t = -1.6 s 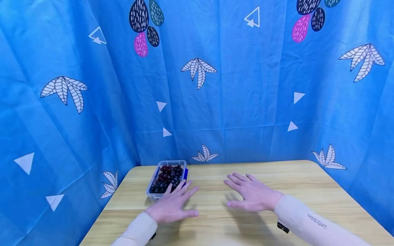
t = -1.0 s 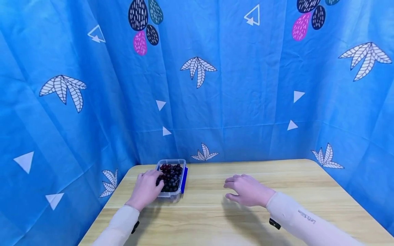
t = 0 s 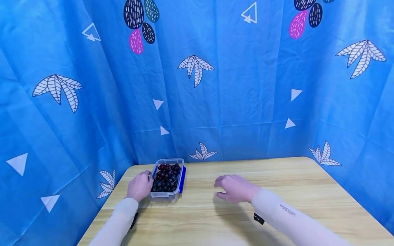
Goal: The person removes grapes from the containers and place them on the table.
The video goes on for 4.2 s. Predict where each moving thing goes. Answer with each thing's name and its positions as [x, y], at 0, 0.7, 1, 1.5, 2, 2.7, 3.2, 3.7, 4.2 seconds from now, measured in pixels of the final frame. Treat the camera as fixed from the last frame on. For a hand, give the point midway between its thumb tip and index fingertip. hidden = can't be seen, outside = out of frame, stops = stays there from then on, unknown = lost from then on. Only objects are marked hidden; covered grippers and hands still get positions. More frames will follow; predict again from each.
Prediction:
clear plastic container with blue clips: [167, 179] [167, 179] [167, 180] [167, 180] [167, 180] [173, 184] [178, 186] [182, 188] [186, 188]
bunch of black grapes: [166, 182] [166, 182] [165, 183] [165, 183] [166, 183] [172, 188] [178, 190] [181, 192] [186, 193]
bunch of dark purple grapes: [175, 170] [175, 170] [175, 170] [174, 171] [175, 171] [180, 176] [186, 177] [190, 178] [194, 180]
left hand: [148, 179] [148, 177] [148, 178] [148, 178] [148, 178] [154, 182] [159, 183] [162, 185] [166, 186]
right hand: [213, 192] [178, 175] [175, 173] [176, 178] [177, 178] [183, 183] [187, 180] [191, 181] [195, 183]

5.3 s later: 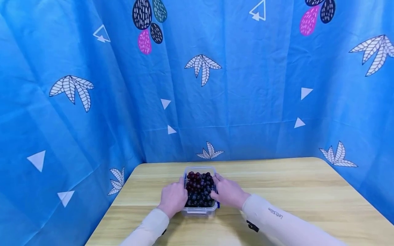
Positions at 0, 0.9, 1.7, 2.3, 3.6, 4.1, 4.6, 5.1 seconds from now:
clear plastic container with blue clips: [200, 191] [201, 193] [205, 198] [207, 200] stops
bunch of black grapes: [200, 195] [202, 198] [205, 203] [207, 205] stops
bunch of dark purple grapes: [208, 181] [210, 183] [214, 186] [216, 189] hidden hidden hidden hidden
left hand: [181, 185] [184, 186] [190, 185] stops
right hand: [209, 185] [212, 187] [216, 191] [219, 193] [201, 203] [197, 212] stops

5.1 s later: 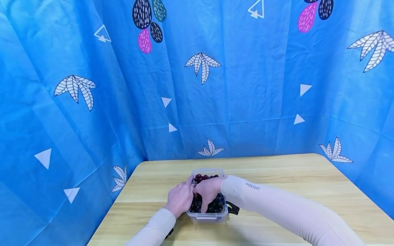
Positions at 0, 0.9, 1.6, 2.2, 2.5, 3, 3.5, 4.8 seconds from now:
bunch of black grapes: [209, 202] [210, 202] [214, 198] [227, 190] [233, 187] [237, 183] [241, 184] [239, 193]
right hand: [195, 207] [196, 205] [199, 199] [210, 186] [217, 180] [225, 171] [233, 170] [236, 180]

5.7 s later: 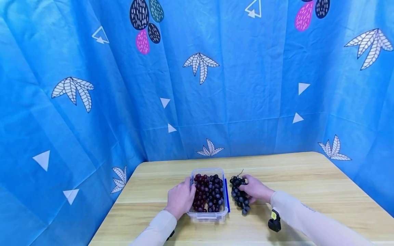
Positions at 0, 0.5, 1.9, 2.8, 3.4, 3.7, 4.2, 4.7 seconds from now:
right hand: [239, 183] [239, 185] [237, 184] [235, 178] [223, 178] [218, 177] [210, 178] [205, 178]

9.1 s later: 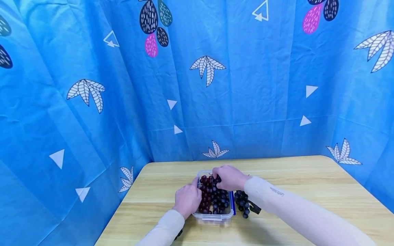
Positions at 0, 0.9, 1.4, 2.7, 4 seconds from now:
right hand: [214, 183] [212, 185] [210, 186] [207, 186] [206, 179]

